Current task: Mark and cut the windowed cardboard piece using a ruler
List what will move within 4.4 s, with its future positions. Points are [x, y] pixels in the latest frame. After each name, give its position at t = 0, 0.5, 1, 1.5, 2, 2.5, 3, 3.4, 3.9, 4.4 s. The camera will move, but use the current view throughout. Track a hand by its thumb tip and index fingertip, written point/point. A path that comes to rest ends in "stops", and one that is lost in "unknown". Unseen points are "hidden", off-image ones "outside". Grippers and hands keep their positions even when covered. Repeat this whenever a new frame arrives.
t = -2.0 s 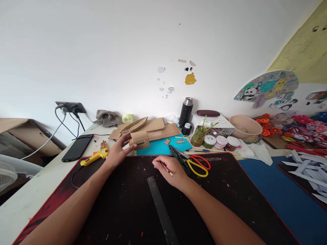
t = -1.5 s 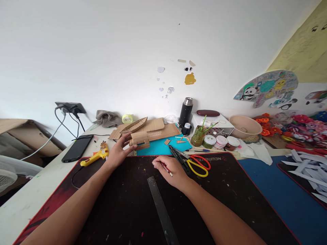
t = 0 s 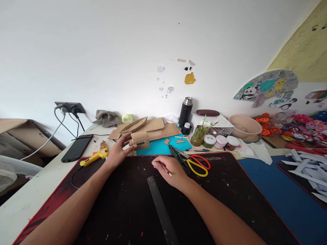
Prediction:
cardboard piece with window cutout: [140, 139] [140, 139] [141, 139] [141, 139] [141, 140] [141, 140] [141, 140] [139, 139] [150, 162] [149, 156]
red pencil: [165, 168] [165, 168] [165, 168] [165, 169] [164, 169] [165, 170] [164, 170] [170, 159] [176, 154] [178, 155]
left hand: [137, 144]/[133, 132] [137, 144]/[133, 133] [137, 145]/[133, 133] [137, 145]/[134, 133] [138, 145]/[134, 133] [138, 145]/[134, 133] [138, 145]/[133, 133] [135, 142]/[135, 131] [141, 164]/[149, 146] [142, 154]/[144, 148]
right hand: [154, 162]/[152, 166] [154, 162]/[152, 167] [153, 163]/[151, 167] [153, 163]/[151, 167] [153, 163]/[152, 168] [153, 163]/[151, 168] [153, 164]/[152, 168] [158, 152]/[157, 157] [163, 147]/[160, 151] [163, 151]/[166, 152]

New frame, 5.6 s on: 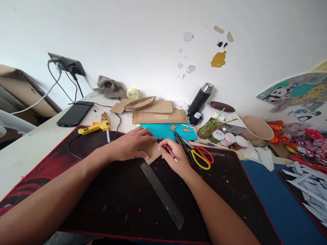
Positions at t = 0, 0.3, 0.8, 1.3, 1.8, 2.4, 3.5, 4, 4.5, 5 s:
cardboard piece with window cutout: [151, 150] [148, 150] [144, 148] [143, 141] [142, 139] [141, 140] [138, 143] stops
red pencil: [171, 153] [169, 155] [166, 160] [155, 180] [170, 156] [168, 153] [162, 150] [159, 144] [164, 141] [163, 141]
metal ruler: [161, 194] [161, 194] [161, 194] [161, 190] [161, 191] [149, 177] [142, 167] [144, 171] [148, 174] [149, 174]
left hand: [151, 157]/[158, 142] [146, 155]/[155, 145] [138, 153]/[151, 145] [137, 138]/[141, 139] [142, 186]/[145, 181] [131, 164]/[130, 170] [126, 159]/[129, 162] [125, 163]/[130, 165] [128, 169]/[134, 168] [128, 169]/[135, 169]
right hand: [159, 148]/[160, 149] [160, 148]/[158, 151] [155, 154]/[154, 159] [139, 179]/[140, 176] [157, 148]/[156, 153] [158, 148]/[155, 145] [149, 145]/[146, 149] [147, 138]/[145, 142] [154, 133]/[149, 144] [153, 132]/[148, 147]

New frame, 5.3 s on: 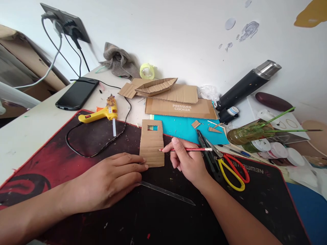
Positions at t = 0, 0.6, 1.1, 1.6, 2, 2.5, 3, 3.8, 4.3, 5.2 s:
red pencil: [186, 150] [185, 149] [185, 149] [185, 150] [185, 150] [184, 150] [184, 150] [190, 155] [185, 157] [179, 158]
metal ruler: [163, 191] [163, 191] [163, 191] [163, 190] [164, 191] [163, 191] [163, 191] [159, 177] [156, 164] [154, 160]
left hand: [137, 180]/[144, 180] [137, 180]/[145, 180] [138, 180]/[144, 180] [137, 180]/[144, 179] [137, 180]/[144, 179] [137, 180]/[144, 179] [137, 180]/[144, 180] [130, 170]/[134, 174] [139, 161]/[137, 159] [136, 165]/[142, 158]
right hand: [172, 137]/[163, 153] [171, 136]/[162, 153] [171, 137]/[162, 153] [170, 137]/[162, 153] [170, 137]/[162, 154] [170, 137]/[162, 154] [170, 138]/[161, 154] [175, 143]/[165, 148] [168, 148]/[164, 149] [167, 148]/[163, 147]

